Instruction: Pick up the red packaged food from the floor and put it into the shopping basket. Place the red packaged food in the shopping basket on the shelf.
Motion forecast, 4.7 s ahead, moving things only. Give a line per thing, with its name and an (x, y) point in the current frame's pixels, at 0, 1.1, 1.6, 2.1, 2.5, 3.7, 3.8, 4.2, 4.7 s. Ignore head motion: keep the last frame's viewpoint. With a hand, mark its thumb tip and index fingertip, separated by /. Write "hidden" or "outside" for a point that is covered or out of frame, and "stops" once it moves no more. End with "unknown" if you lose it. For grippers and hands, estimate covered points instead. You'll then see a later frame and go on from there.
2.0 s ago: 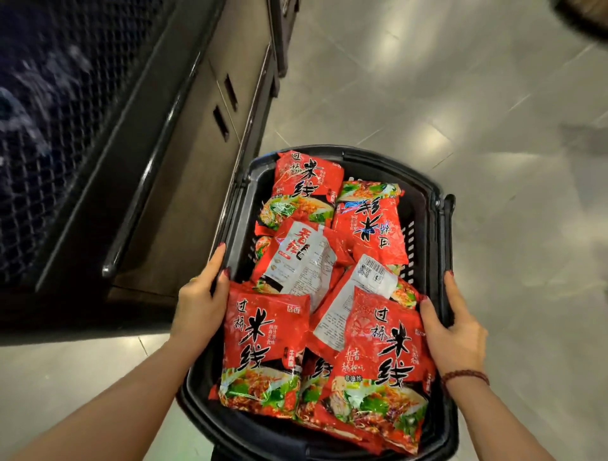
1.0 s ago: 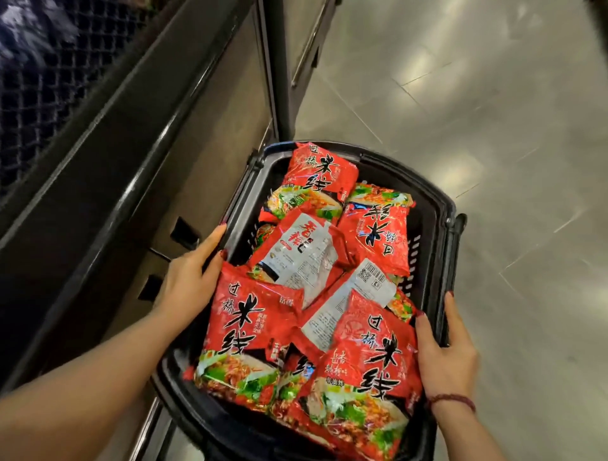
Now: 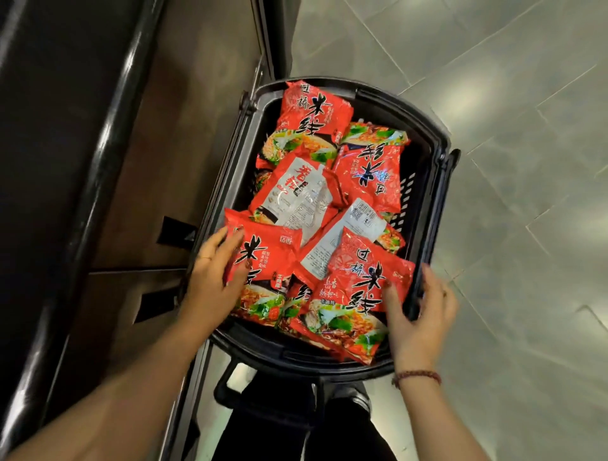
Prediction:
red noodle packet: (258, 268) (247, 256) (279, 221) (419, 131) outside hidden hidden hidden hidden
red noodle packet: (359, 295) (399, 271) hidden hidden hidden hidden hidden hidden hidden
left hand: (244, 261)/(241, 230) (256, 303)/(214, 219) unknown
right hand: (384, 283)/(418, 263) (393, 325)/(430, 240) unknown

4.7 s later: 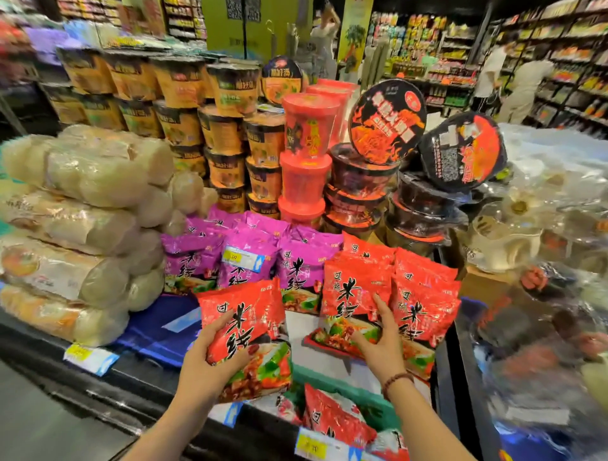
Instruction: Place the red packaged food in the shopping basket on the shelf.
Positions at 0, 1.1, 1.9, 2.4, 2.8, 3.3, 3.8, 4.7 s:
red noodle packet: (245, 337) (366, 355) (409, 345) (411, 346) (414, 339) stops
left hand: (260, 353)/(240, 313) (331, 402)/(319, 343) (301, 435)/(284, 427) (301, 439)/(291, 422) outside outside outside outside
right hand: (352, 331)/(370, 294) (385, 377)/(410, 340) (390, 377)/(413, 338) (389, 379)/(415, 341) outside/(342, 426) outside outside outside

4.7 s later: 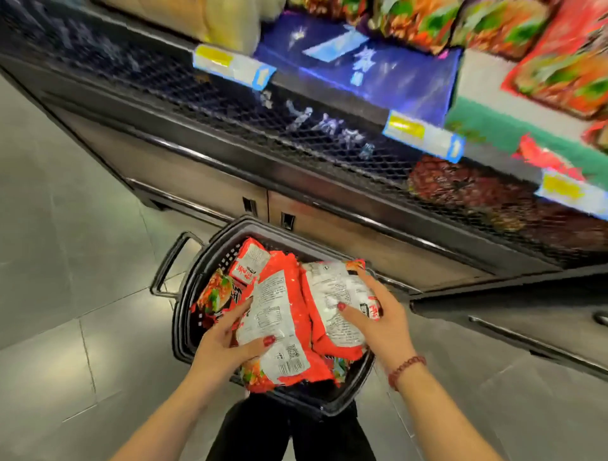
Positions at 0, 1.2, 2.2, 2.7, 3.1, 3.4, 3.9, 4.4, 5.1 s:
red noodle packet: (275, 325) (588, 119) (605, 42) (543, 95) (506, 119) (494, 121) (491, 119) (544, 69) (546, 79)
red noodle packet: (337, 304) hidden outside outside outside outside outside stops

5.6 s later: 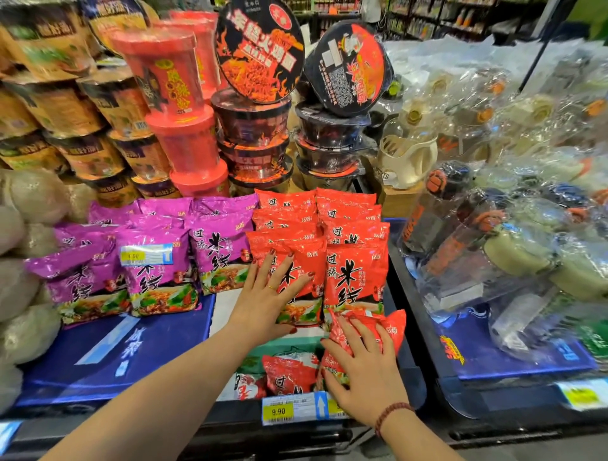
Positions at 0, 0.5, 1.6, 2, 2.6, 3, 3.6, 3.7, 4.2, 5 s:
left hand: (291, 336)/(305, 272) (264, 340)/(273, 300) outside outside outside outside outside outside outside outside
right hand: (327, 374)/(325, 347) (330, 372)/(326, 343) outside outside outside outside outside outside outside outside

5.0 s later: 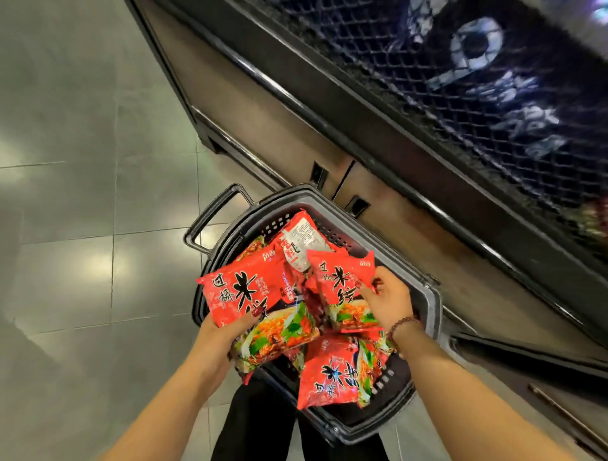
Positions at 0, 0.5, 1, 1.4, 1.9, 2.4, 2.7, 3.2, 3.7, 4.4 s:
red noodle packet: (258, 309) (332, 278) hidden hidden outside outside hidden hidden outside hidden
red noodle packet: (344, 288) outside hidden hidden outside outside outside outside outside outside
left hand: (267, 319)/(256, 301) (330, 334)/(323, 265) unknown
right hand: (356, 285)/(360, 285) outside unknown

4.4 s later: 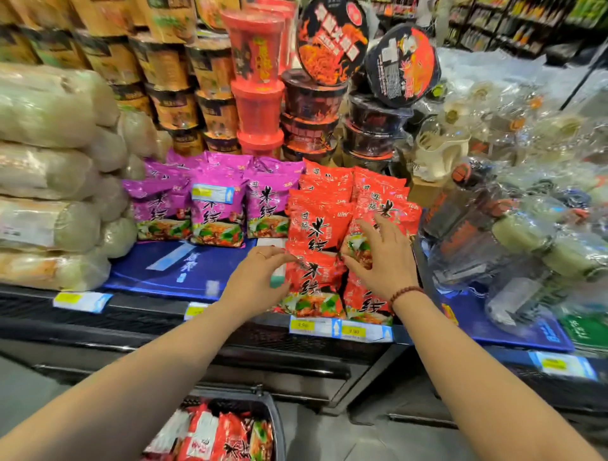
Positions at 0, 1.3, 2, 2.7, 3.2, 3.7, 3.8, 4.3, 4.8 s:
red noodle packet: hidden outside outside (158, 457) (162, 453) (163, 446) (161, 443) (102, 437) (136, 365)
red noodle packet: hidden (258, 438) (258, 438) (258, 438) (249, 443) (244, 433) (242, 424) (220, 416) (258, 351)
left hand: (289, 282)/(294, 255) outside outside outside outside outside outside outside/(106, 456) (108, 419)/(123, 318)
right hand: (345, 255)/(359, 223) outside/(142, 444) outside/(127, 446) outside/(179, 420) (237, 456)/(248, 413) (234, 439)/(244, 427) (232, 431)/(236, 422) (200, 433)/(211, 424) (230, 377)/(295, 327)

